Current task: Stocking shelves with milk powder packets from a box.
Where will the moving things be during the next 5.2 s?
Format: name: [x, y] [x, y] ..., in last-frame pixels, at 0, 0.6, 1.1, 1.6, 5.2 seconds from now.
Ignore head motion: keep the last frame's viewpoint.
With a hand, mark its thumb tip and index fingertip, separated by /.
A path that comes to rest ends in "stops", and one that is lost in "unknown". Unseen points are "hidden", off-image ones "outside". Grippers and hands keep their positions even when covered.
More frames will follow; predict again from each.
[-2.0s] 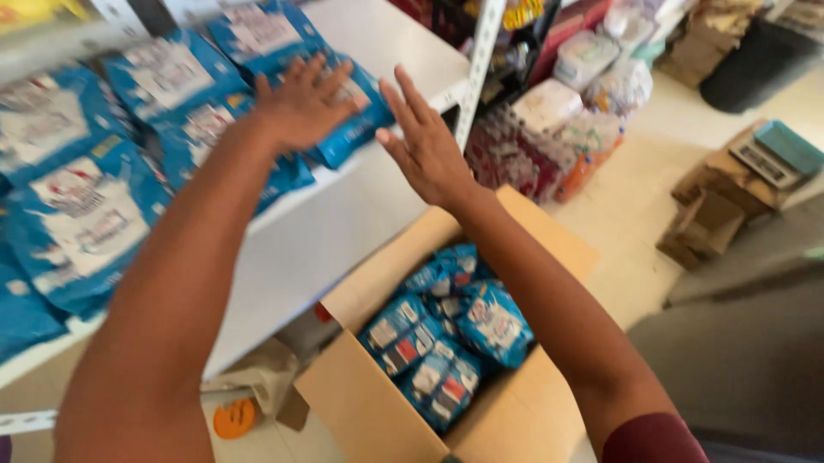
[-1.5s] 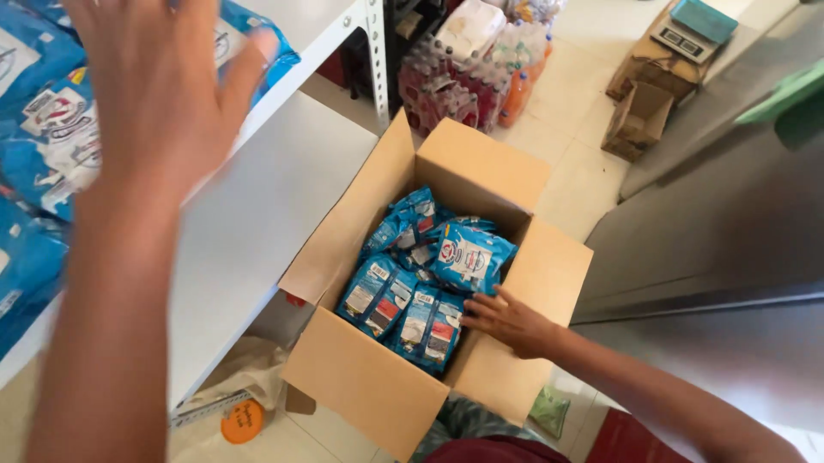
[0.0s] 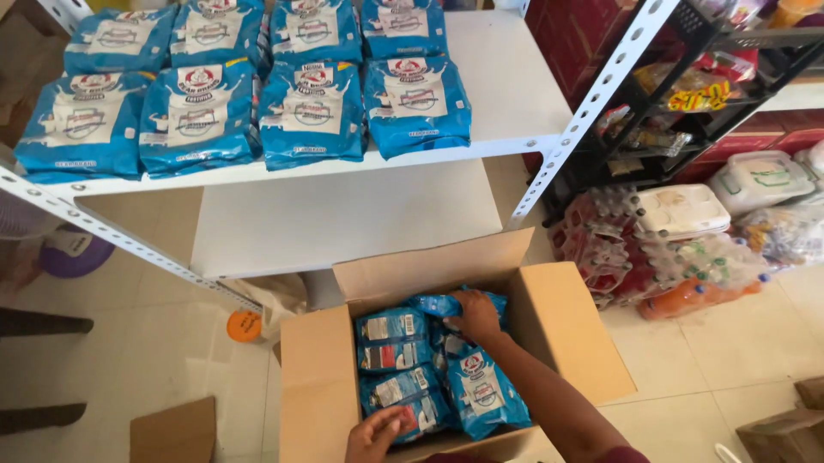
blue Bear Brand milk powder packet: [453, 306] [446, 296] [450, 331] [461, 345] [502, 324]
left hand: [397, 421]/[398, 406] [436, 325]/[430, 302] [425, 367]/[419, 325] [437, 381]/[426, 332] unknown
right hand: [445, 322]/[449, 295] [452, 377]/[433, 349] [459, 355]/[474, 307] [465, 355]/[474, 329] [526, 283]/[511, 279]

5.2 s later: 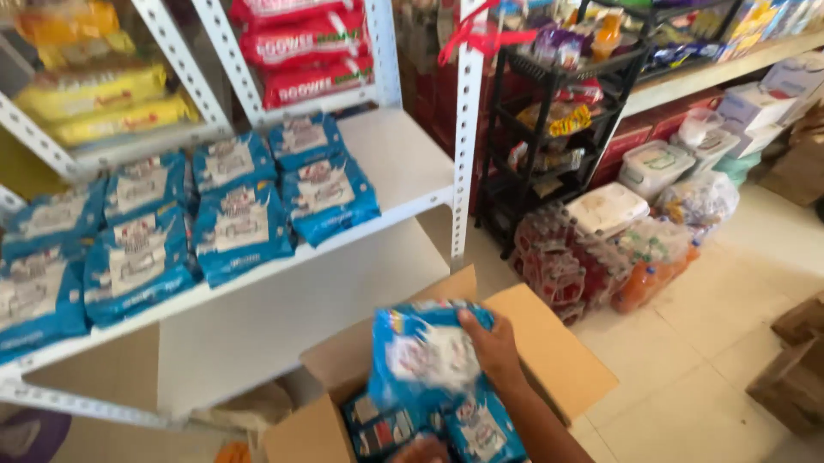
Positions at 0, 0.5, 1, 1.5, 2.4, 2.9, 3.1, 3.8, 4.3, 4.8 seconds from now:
blue Bear Brand milk powder packet: [427, 355] [394, 358] [409, 366] [364, 189] [384, 123] [382, 122] [380, 119] [376, 114] hidden hidden
blue Bear Brand milk powder packet: [482, 428] [482, 428] [482, 428] [482, 428] [482, 428] [482, 428] [482, 428] [482, 428] [482, 428] [493, 442]
right hand: [462, 314]/[454, 315] [445, 342]/[434, 333] [428, 334]/[419, 330] [444, 176]/[425, 160] [398, 193]/[396, 163] [393, 162]/[372, 135] [386, 158]/[363, 131] [396, 150]/[377, 112] [477, 332]/[469, 329] [490, 425]/[522, 408]

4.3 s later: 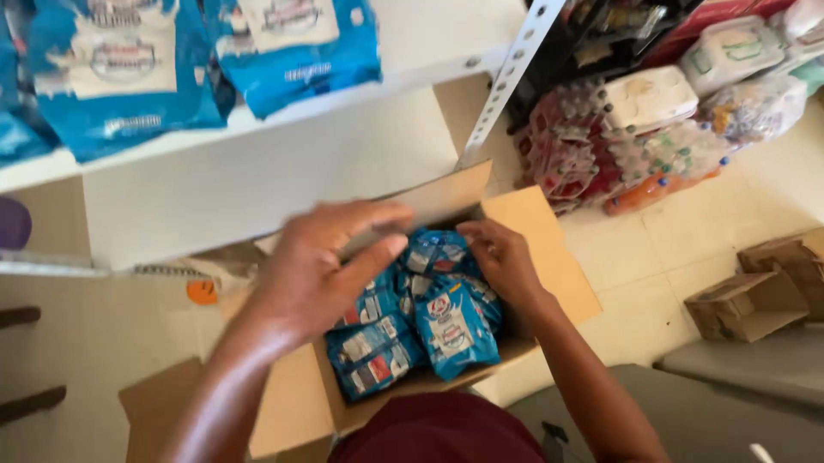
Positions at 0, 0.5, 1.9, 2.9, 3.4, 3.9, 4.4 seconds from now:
blue Bear Brand milk powder packet: [453, 329] [450, 330] [368, 259] outside outside outside outside
left hand: [399, 245]/[406, 218] [382, 352]/[387, 340] [359, 285]/[339, 252] outside outside outside outside
right hand: [471, 238]/[463, 231] [451, 311]/[487, 301] [398, 223]/[395, 211] outside [515, 16]/outside [512, 19]/outside [466, 53]/outside

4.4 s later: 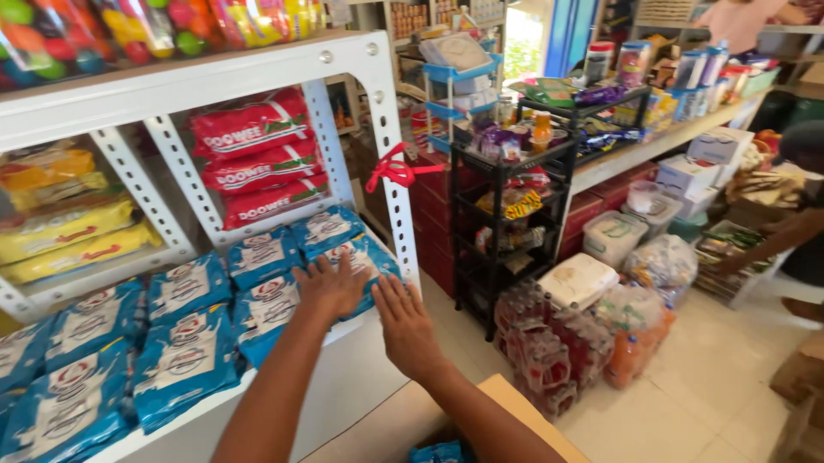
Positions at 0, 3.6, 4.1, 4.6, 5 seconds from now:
blue Bear Brand milk powder packet: outside outside [437, 462] outside outside
left hand: [368, 269]/[340, 249] outside outside outside outside
right hand: [387, 316]/[378, 285] outside outside/[454, 422] outside outside

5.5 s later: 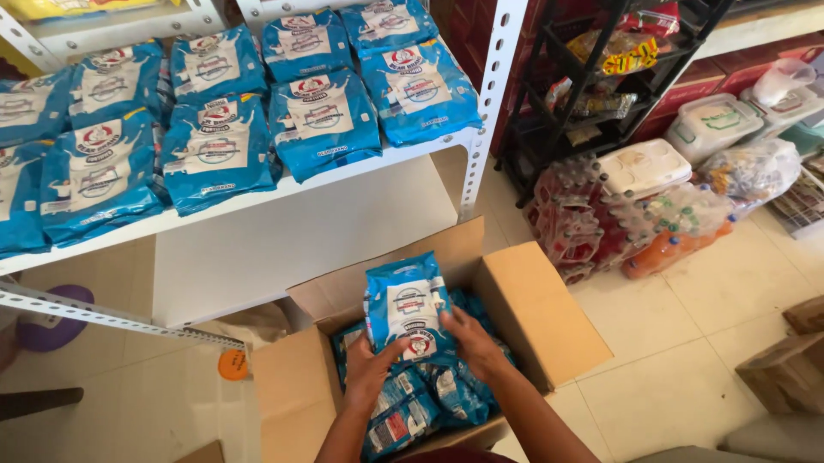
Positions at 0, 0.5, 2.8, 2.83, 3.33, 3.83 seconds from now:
blue Bear Brand milk powder packet: [409, 311] [416, 351] [388, 309] [387, 307] [349, 226] [382, 23]
left hand: [406, 339]/[399, 326] [406, 360]/[404, 349] [371, 345]/[347, 294] [371, 345]/[347, 294] [308, 244]/[304, 210] [351, 6]/[347, 5]
right hand: [442, 315]/[437, 306] [426, 360]/[426, 347] [412, 250]/[403, 264] [414, 248]/[402, 261] [420, 161]/[379, 158] [408, 189]/[408, 143]

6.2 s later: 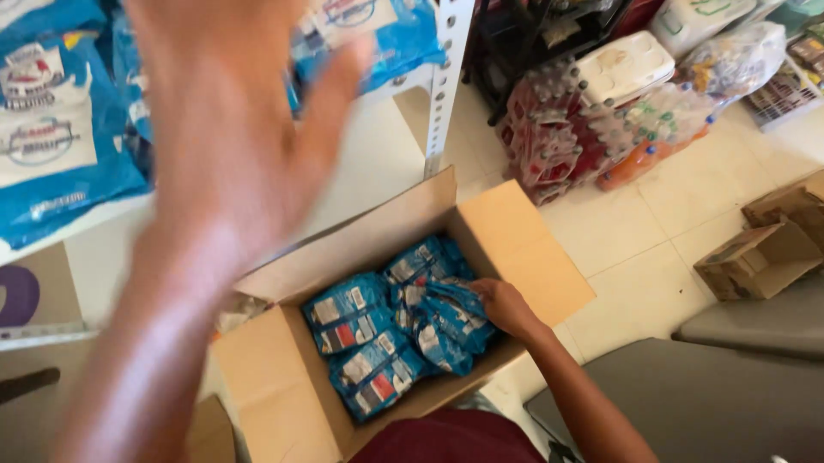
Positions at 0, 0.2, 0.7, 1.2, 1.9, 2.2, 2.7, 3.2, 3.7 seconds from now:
blue Bear Brand milk powder packet: [457, 306] [448, 298] [446, 282] [394, 286] [389, 315] [388, 257] [354, 314] [371, 338] [370, 326]
left hand: [344, 70]/[321, 9] [392, 267]/[390, 236] [402, 353]/[403, 338] [397, 319]/[381, 292] [373, 321]/[374, 306] [374, 319]/[337, 285] [358, 328]/[354, 299] [378, 361]/[368, 319] [362, 339]/[363, 306]
right hand: [482, 297]/[472, 286] [461, 297]/[461, 274] [463, 269]/[468, 271] [414, 300]/[410, 267] [404, 319]/[395, 299] [395, 282]/[400, 262] [395, 276]/[393, 243] [390, 276]/[386, 275] [387, 281]/[382, 281]

